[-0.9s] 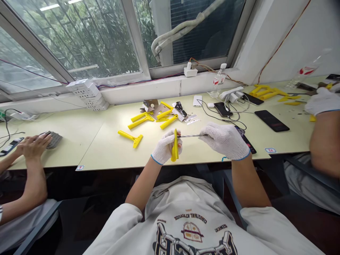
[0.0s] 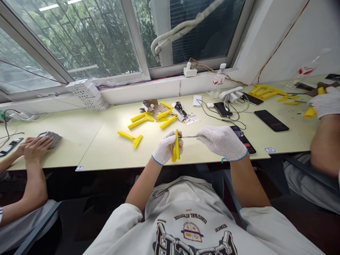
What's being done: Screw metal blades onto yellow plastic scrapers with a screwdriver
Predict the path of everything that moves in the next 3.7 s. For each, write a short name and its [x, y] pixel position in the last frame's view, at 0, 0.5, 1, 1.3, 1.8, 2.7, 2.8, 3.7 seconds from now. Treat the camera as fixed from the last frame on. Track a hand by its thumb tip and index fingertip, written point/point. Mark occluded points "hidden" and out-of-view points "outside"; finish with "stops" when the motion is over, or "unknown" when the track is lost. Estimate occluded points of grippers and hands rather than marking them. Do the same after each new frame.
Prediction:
yellow plastic scraper: [176, 145] [176, 145] [177, 145] [178, 145] [179, 148] [167, 137] [168, 134] [170, 138]
left hand: [176, 136]/[179, 136] [176, 136]/[179, 136] [176, 135]/[179, 135] [176, 135]/[179, 134] [178, 139]/[183, 138] [166, 133]/[172, 125] [168, 134]/[169, 123] [172, 131]/[170, 129]
right hand: [198, 136]/[200, 137] [197, 136]/[199, 136] [195, 136]/[197, 135] [196, 135]/[195, 135] [197, 139]/[196, 142] [193, 138]/[191, 138] [192, 138]/[192, 138] [193, 136]/[196, 130]

